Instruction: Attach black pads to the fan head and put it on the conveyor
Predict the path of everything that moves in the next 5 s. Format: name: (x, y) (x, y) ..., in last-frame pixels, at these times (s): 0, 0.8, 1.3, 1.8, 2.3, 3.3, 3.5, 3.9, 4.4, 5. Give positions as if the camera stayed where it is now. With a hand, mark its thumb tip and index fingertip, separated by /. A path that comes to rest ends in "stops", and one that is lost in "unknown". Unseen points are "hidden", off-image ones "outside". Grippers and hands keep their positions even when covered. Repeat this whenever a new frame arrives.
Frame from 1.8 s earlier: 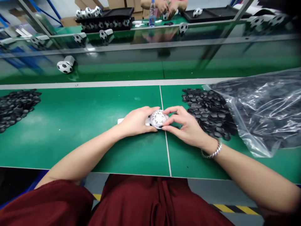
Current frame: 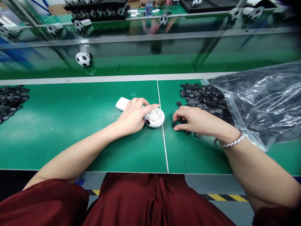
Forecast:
black pentagon pad: (175, 125) (165, 117) (166, 113) (161, 121) (160, 124) stops
left hand: (142, 115)/(158, 106) (151, 127)/(160, 106) (156, 128)/(160, 107) (161, 131)/(158, 105) (162, 130)/(158, 106) (160, 128)/(158, 108) (160, 128)/(158, 109) (160, 129)/(158, 107) stops
right hand: (175, 128)/(176, 123) (168, 118)/(162, 118) (169, 114)/(164, 114) (164, 122)/(162, 122) (163, 123)/(161, 124) (157, 126)/(156, 110) (157, 125)/(157, 111) (160, 125)/(156, 124) (162, 125)/(159, 125) (161, 125)/(160, 126)

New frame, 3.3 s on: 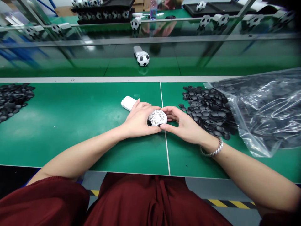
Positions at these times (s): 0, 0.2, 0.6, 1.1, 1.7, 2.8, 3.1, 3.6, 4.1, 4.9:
black pentagon pad: (160, 126) (160, 125) (160, 125) (161, 127) (160, 126) (160, 127) (156, 129) (155, 130) (153, 127) (152, 128)
left hand: (162, 129)/(161, 110) (162, 129)/(161, 110) (163, 131)/(161, 108) (163, 131)/(161, 108) (165, 131)/(161, 109) (165, 136)/(162, 111) (162, 137)/(166, 116) (160, 134)/(166, 115) (156, 133)/(168, 113) (158, 134)/(167, 116)
right hand: (160, 127)/(159, 112) (160, 127)/(160, 112) (163, 126)/(159, 125) (165, 126)/(161, 126) (163, 126)/(163, 127) (174, 109)/(177, 103) (182, 109)/(183, 107) (180, 109)/(178, 105) (176, 110)/(174, 104) (178, 105)/(176, 103)

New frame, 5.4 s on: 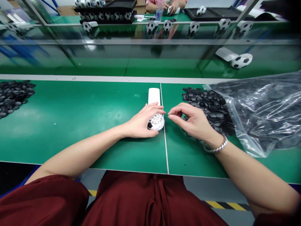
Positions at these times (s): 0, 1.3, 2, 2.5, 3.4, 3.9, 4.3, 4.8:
white handheld fan with soccer-ball head: (156, 114) (156, 113) (156, 113) (157, 112) (161, 113) stops
black pentagon pad: (168, 115) (160, 125) (161, 126) (160, 126) (149, 121) stops
black pentagon pad: hidden hidden hidden hidden hidden (165, 119) (163, 121) (159, 123)
left hand: (156, 132)/(167, 115) (161, 130)/(166, 116) (166, 134)/(165, 116) (162, 132)/(161, 113) (154, 126)/(160, 110) (156, 127)/(161, 111) stops
right hand: (170, 116)/(170, 117) (161, 124)/(165, 124) (179, 109)/(180, 105) (186, 112)/(185, 110) (186, 112)/(186, 114) (169, 120)/(165, 120) (167, 121)/(162, 123) (164, 122)/(159, 123)

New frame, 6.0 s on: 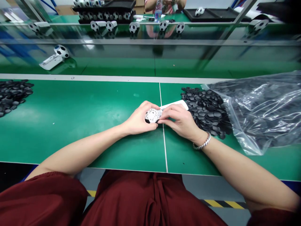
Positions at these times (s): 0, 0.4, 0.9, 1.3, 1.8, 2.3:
white handheld fan with soccer-ball head: (161, 112) (161, 112) (161, 108) (154, 104) (150, 106) (143, 51)
black pentagon pad: (147, 121) (147, 120) (145, 110) hidden hidden hidden
black pentagon pad: (158, 121) (157, 120) (155, 110) hidden hidden hidden
left hand: (156, 124)/(160, 112) (155, 123)/(160, 111) (153, 121)/(154, 102) (142, 95)/(145, 97) (157, 111)/(158, 111) (149, 51)/(146, 56)
right hand: (159, 122)/(161, 121) (158, 120)/(162, 119) (170, 109)/(173, 100) (170, 111)/(170, 101) (164, 120)/(163, 111) (164, 120)/(160, 113)

